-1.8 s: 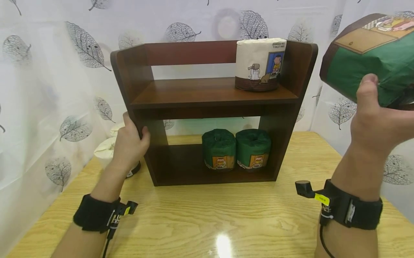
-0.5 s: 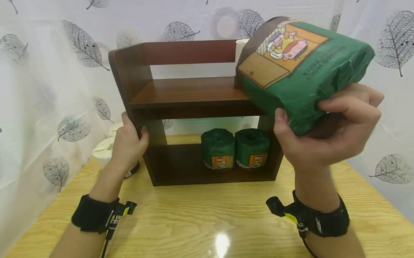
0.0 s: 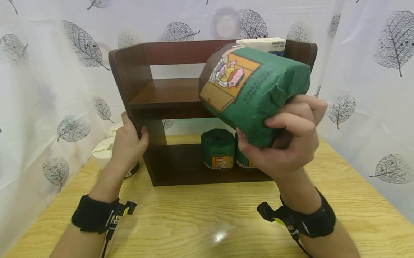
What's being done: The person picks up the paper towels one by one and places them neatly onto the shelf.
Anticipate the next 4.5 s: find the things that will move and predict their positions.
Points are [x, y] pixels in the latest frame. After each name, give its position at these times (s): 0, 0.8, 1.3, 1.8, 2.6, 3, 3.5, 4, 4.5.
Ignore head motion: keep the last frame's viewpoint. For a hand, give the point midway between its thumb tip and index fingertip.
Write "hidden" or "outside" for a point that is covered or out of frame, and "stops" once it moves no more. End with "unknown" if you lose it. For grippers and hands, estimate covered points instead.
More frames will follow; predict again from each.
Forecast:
green wrapped paper roll: [254, 92] [209, 119] [196, 133] [192, 140] [190, 155] [189, 164] [188, 162] [180, 156] [178, 152]
right hand: [262, 128] [214, 145] [200, 155] [194, 160] [191, 163] [191, 165] [188, 164] [178, 155] [174, 148]

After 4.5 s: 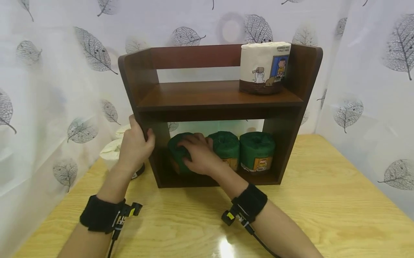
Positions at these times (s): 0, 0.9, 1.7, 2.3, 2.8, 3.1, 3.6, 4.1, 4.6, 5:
right hand: [179, 149] [178, 159] [186, 155] [188, 152] [190, 150] [183, 149] [185, 153] [190, 135] [192, 132] [228, 105]

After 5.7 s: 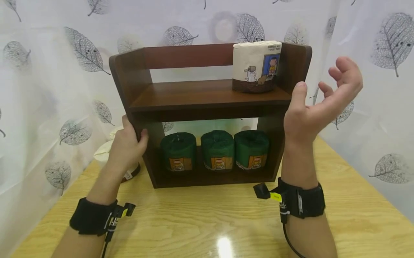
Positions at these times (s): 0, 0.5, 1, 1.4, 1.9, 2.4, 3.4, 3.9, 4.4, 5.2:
cream wrapped paper roll: [115, 161] [115, 161] [115, 161] [125, 161] [126, 162] [126, 158] [118, 134] [102, 114] [90, 104] [69, 88]
left hand: [138, 124] [125, 119] [122, 138] [126, 154] [127, 155] [128, 151] [121, 124] [102, 108] [88, 102] [67, 98]
right hand: [319, 72] [311, 73] [295, 78] stops

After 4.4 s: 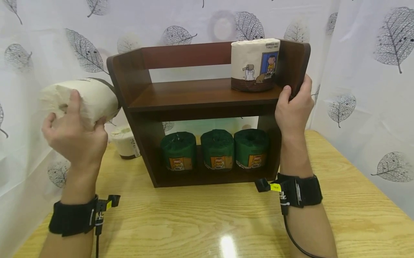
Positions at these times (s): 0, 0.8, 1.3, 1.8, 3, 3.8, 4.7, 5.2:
cream wrapped paper roll: [81, 105] [55, 90] hidden hidden [161, 87] [194, 59] [208, 68] [210, 68]
left hand: [87, 102] [64, 99] unknown

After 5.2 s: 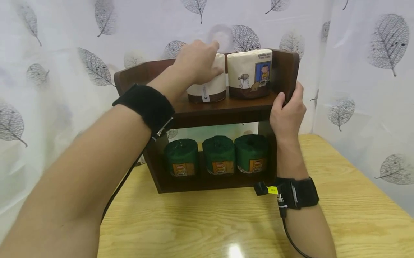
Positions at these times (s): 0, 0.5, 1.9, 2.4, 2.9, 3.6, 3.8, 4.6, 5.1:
left hand: [220, 57] [215, 61] [213, 65] [210, 61] [205, 63] [198, 62] [197, 62] [177, 48] [135, 43]

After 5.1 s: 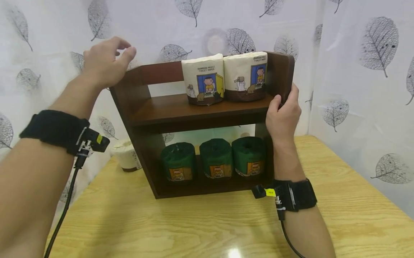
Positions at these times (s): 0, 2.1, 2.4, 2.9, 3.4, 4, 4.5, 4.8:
cream wrapped paper roll: [127, 156] hidden [129, 157] [128, 157] [110, 126] [76, 69] [77, 31] hidden

